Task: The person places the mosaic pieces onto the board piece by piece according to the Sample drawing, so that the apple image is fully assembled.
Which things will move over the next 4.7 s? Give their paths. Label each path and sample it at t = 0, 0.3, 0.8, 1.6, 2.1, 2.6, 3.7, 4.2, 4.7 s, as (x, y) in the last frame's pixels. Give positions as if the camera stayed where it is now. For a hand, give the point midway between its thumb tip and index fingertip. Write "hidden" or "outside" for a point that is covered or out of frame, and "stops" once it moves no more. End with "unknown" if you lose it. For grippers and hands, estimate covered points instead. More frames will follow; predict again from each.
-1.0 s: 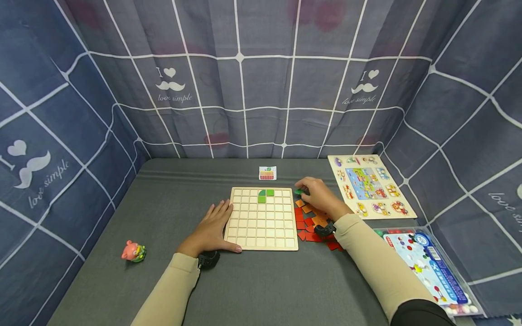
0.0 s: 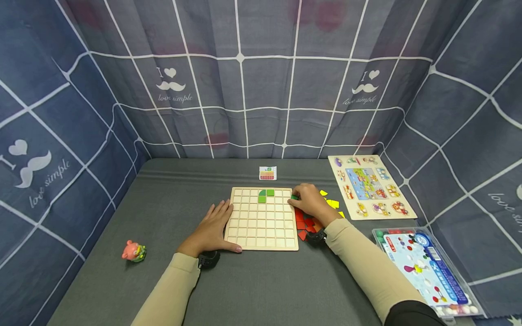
green quarter-circle mosaic piece: (294, 197) (293, 197) (288, 197) (272, 199) stops
right hand: (289, 200) (288, 199) (282, 199) (266, 201) (265, 201) (265, 201) (266, 200) (292, 185) (298, 192)

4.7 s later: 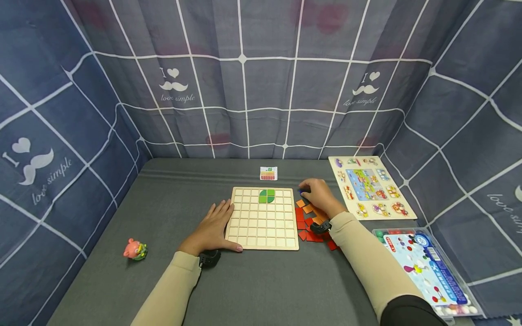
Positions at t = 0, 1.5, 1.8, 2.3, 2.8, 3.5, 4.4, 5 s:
dark blue mosaic piece: (302, 191) (292, 194) (283, 193) (270, 195) (259, 197) (254, 199) stops
right hand: (299, 192) (289, 192) (283, 193) (270, 195) (259, 198) (252, 199) (250, 201) (252, 196)

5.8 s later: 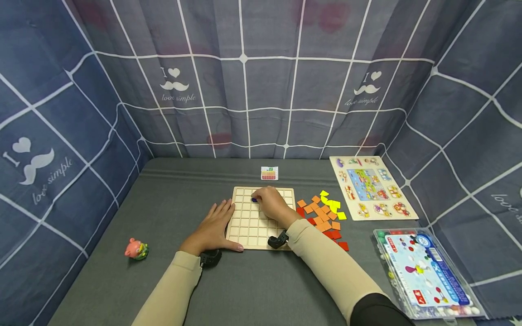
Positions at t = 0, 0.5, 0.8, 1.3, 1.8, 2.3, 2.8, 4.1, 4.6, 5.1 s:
yellow square mosaic piece: (329, 203) (329, 203) (329, 203) (329, 203) (329, 203) (329, 203) (330, 202) (325, 199) (312, 200) (298, 196)
right hand: (251, 199) (254, 197) (262, 195) (282, 190) (308, 188) (325, 196) (328, 204) (325, 201) (310, 200) (296, 197)

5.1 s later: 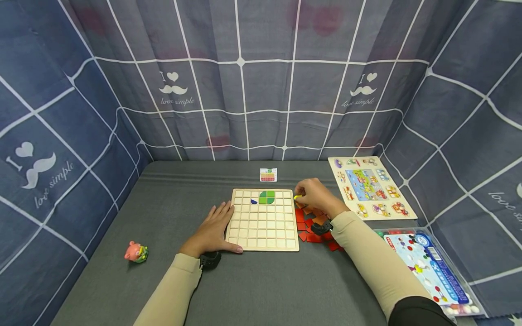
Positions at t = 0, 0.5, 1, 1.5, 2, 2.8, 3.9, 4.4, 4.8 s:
yellow square mosaic piece: (297, 197) (283, 199) (266, 201) (250, 207) (239, 208) stops
right hand: (295, 198) (280, 200) (265, 202) (247, 208) (236, 210) (231, 209) (234, 210) (257, 199) (295, 192)

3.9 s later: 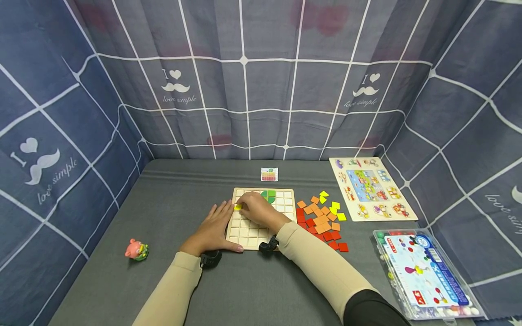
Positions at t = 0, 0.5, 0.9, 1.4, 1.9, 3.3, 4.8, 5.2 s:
yellow square mosaic piece: (335, 205) (335, 205) (335, 205) (335, 205) (335, 205) (309, 200) (246, 206) (245, 206)
right hand: (235, 208) (259, 198) (296, 192) (328, 201) (335, 206) (308, 201) (243, 207) (242, 207)

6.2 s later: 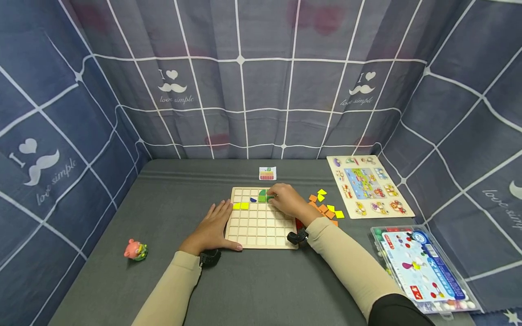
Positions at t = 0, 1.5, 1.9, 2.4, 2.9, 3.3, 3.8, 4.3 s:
yellow square mosaic piece: (322, 192) (320, 192) (319, 192) (311, 189) (290, 193) (271, 200) (255, 206) (252, 206)
right hand: (266, 198) (318, 193) (317, 192) (307, 189) (287, 194) (268, 200) (251, 206) (248, 207)

